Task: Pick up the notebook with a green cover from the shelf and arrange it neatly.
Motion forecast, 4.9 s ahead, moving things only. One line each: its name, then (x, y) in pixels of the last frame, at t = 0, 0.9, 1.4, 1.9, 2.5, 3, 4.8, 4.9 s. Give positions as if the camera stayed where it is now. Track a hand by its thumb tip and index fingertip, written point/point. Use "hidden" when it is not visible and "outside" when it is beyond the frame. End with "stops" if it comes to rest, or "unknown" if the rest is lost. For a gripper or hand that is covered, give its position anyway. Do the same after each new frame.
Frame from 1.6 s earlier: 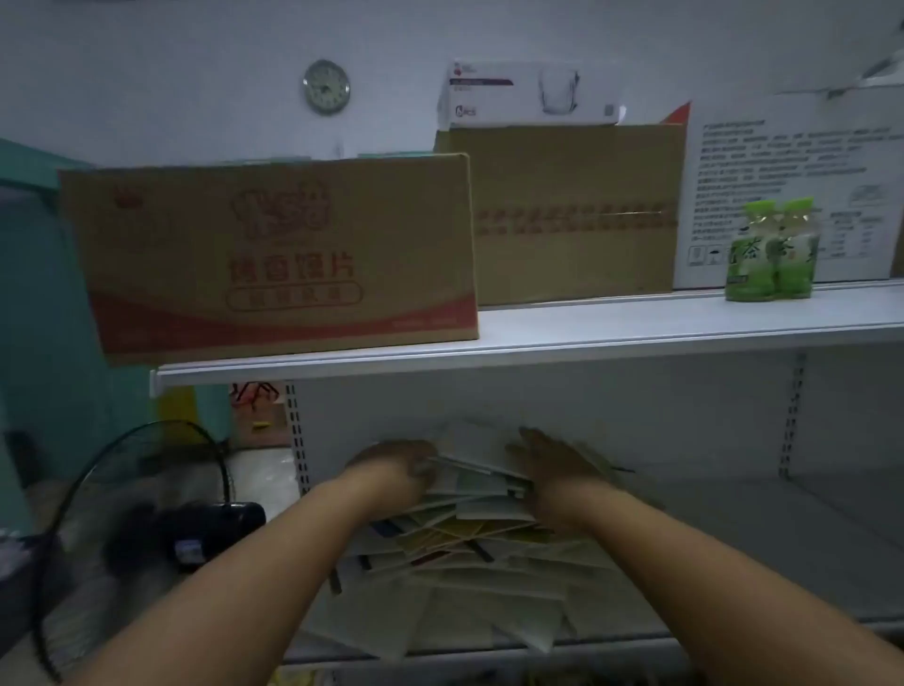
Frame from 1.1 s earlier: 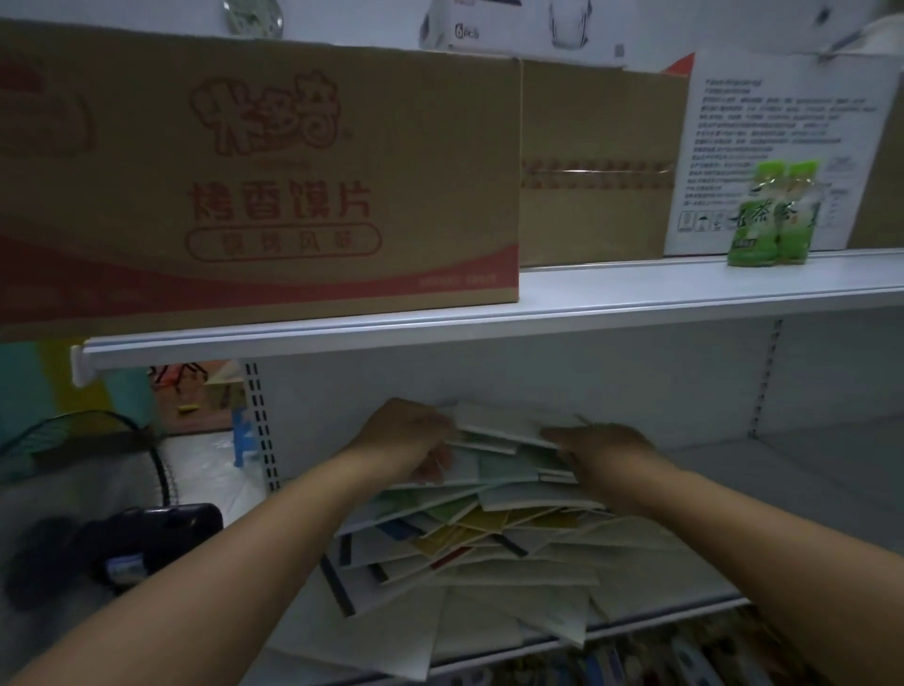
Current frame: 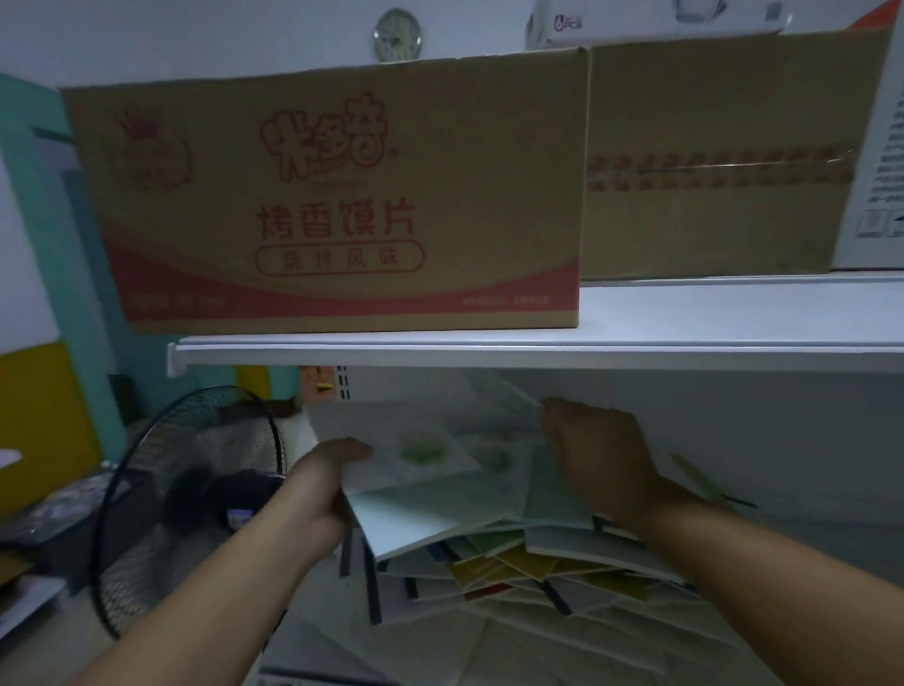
stack of notebooks, white and mint cover on top: (417, 474) (403, 459) (413, 479) (722, 506) outside outside outside outside
left hand: (380, 450)/(391, 426) (355, 436)/(369, 428) (368, 440)/(386, 427) (708, 432)/(744, 467) outside outside outside outside
right hand: (551, 442)/(549, 441) (533, 514)/(519, 459) (602, 417)/(598, 396) (792, 592)/(814, 553) outside outside outside outside

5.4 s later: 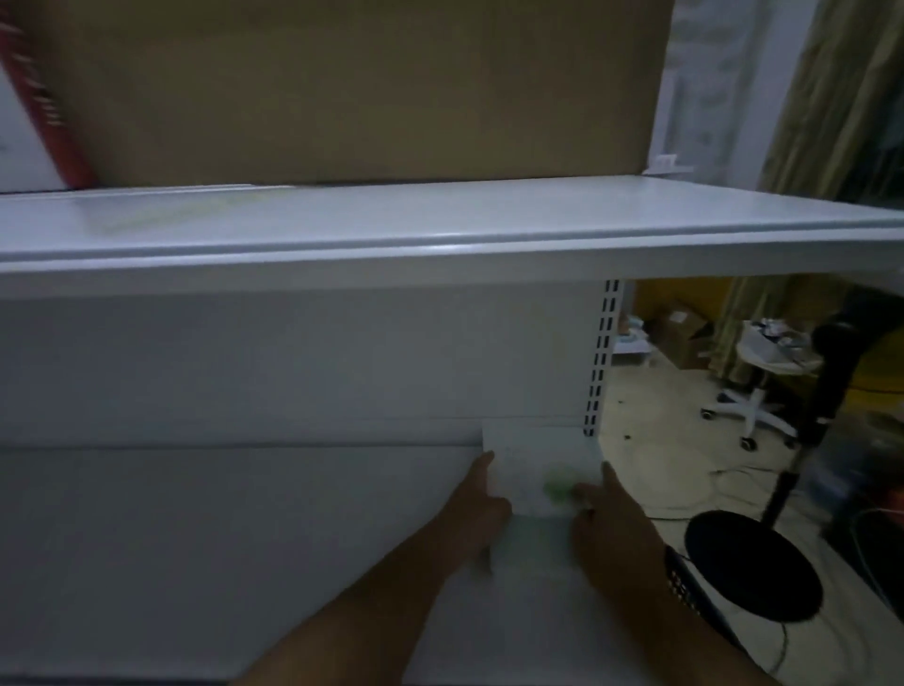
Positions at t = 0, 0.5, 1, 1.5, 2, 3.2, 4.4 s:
left hand: (503, 506)/(493, 452) (198, 428)/(199, 393) outside outside outside outside outside
right hand: (588, 507)/(572, 481) (461, 472)/(474, 442) outside outside outside outside outside

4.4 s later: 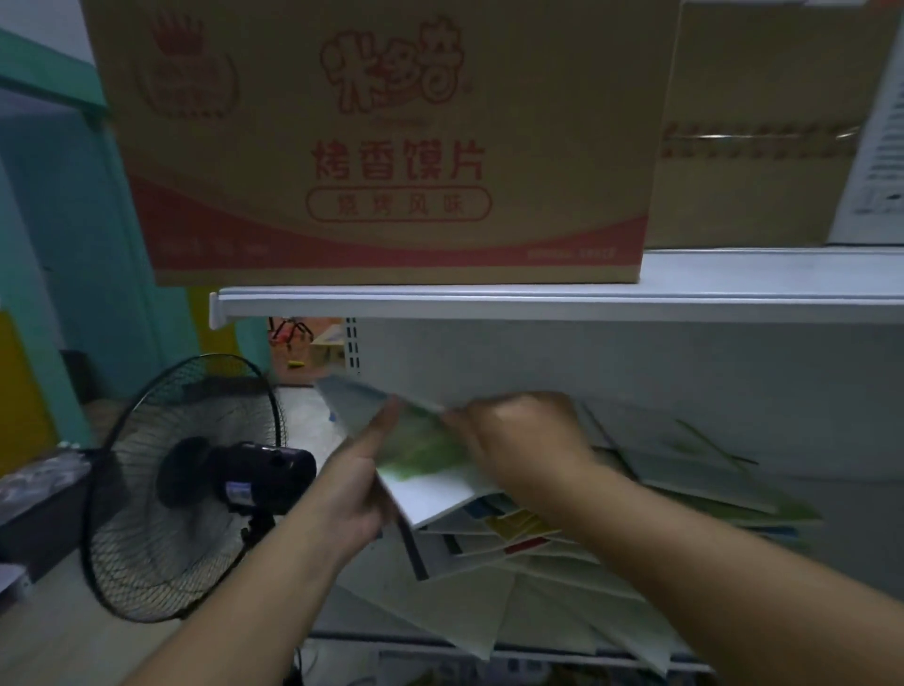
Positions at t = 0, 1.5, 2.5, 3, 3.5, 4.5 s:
stack of notebooks, white landscape cover on top: (417, 455) (834, 500) outside outside outside outside
left hand: (407, 402)/(432, 408) (735, 445)/(700, 456) outside outside outside outside
right hand: (442, 418)/(461, 432) (823, 572)/(803, 567) outside outside outside outside

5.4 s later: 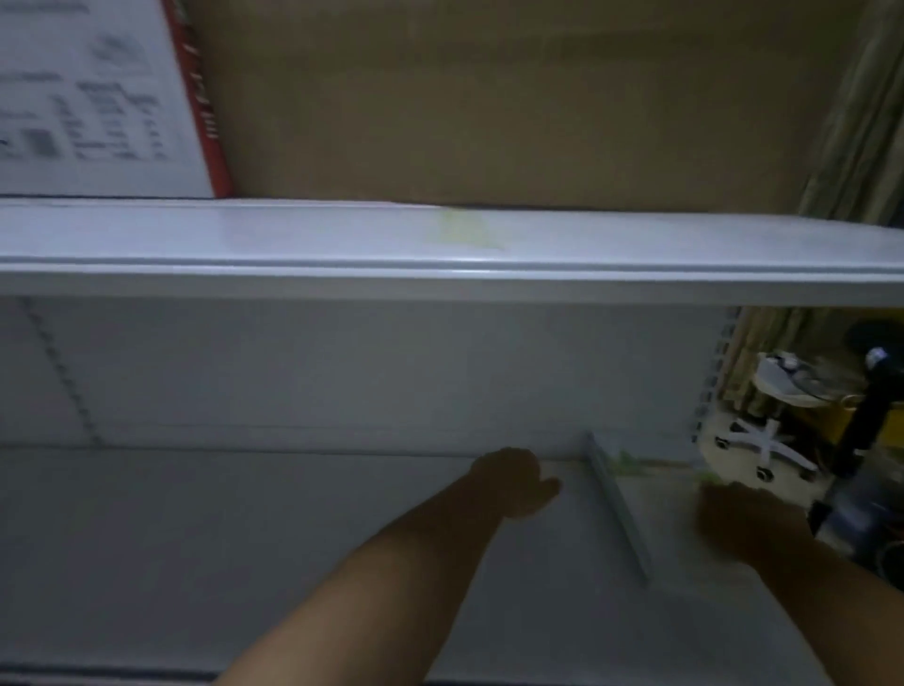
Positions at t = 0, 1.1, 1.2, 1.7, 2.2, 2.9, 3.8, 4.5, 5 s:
left hand: (557, 473)/(527, 467) outside outside outside outside outside outside outside outside
right hand: (702, 501)/(704, 486) outside outside outside outside outside outside outside outside

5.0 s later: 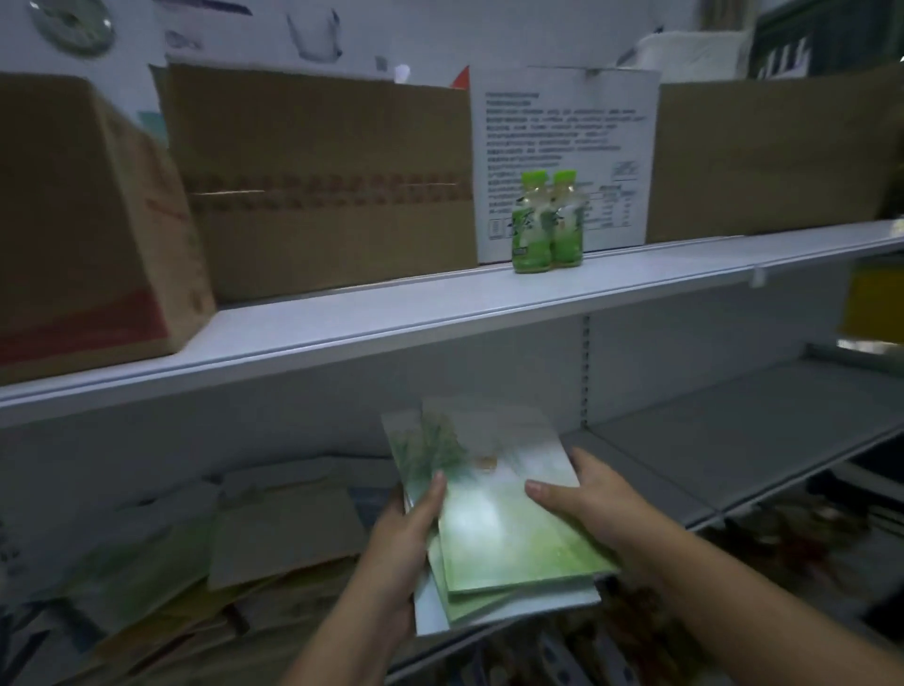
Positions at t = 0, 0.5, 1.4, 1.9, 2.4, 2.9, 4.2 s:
stack of notebooks, green meadow cover on top: (497, 509) (843, 499) outside outside outside (891, 345) hidden
left hand: (452, 477)/(459, 479) (742, 451)/(785, 475) outside outside outside/(896, 347) (871, 341)/(862, 346) (827, 425)/(766, 416)
right hand: (523, 489)/(527, 463) (858, 495)/(841, 478) outside outside outside (889, 332)/(873, 337) (830, 446)/(778, 430)

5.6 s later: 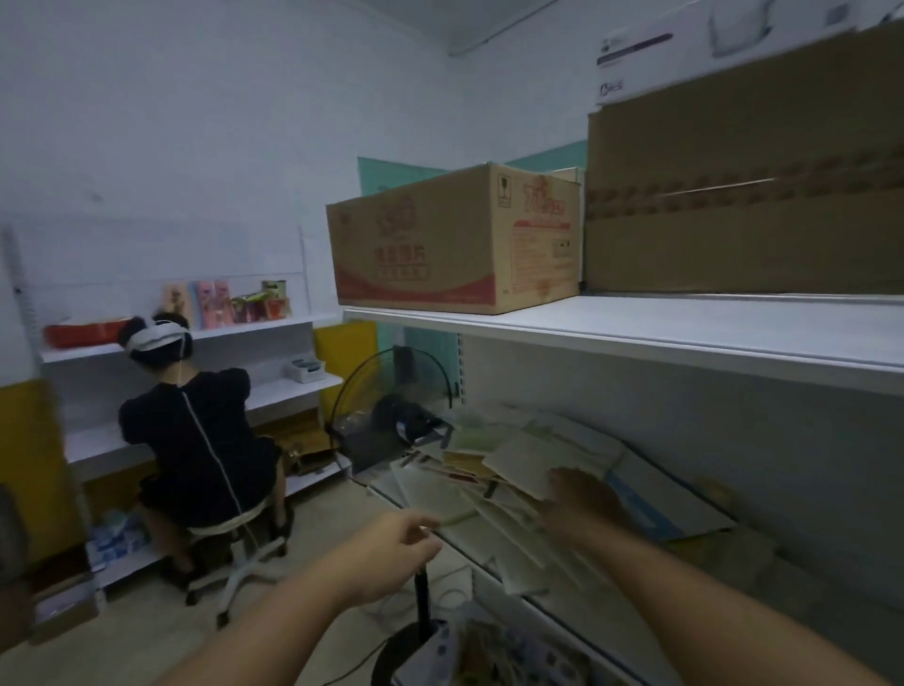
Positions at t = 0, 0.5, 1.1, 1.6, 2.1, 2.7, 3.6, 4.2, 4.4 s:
stack of notebooks, white red-roof cover on top: (537, 464) (493, 422) (411, 413) (415, 406) (406, 415) (463, 432) hidden hidden hidden
left hand: (446, 532)/(447, 516) (444, 401)/(484, 426) (389, 401)/(398, 410) (404, 381)/(424, 395) (387, 394)/(394, 389) (451, 390)/(472, 405) unknown
right hand: (539, 494)/(549, 478) (516, 439)/(514, 427) (472, 450)/(480, 418) (398, 410)/(402, 407) (479, 426)/(490, 429) (442, 414)/(455, 442) unknown

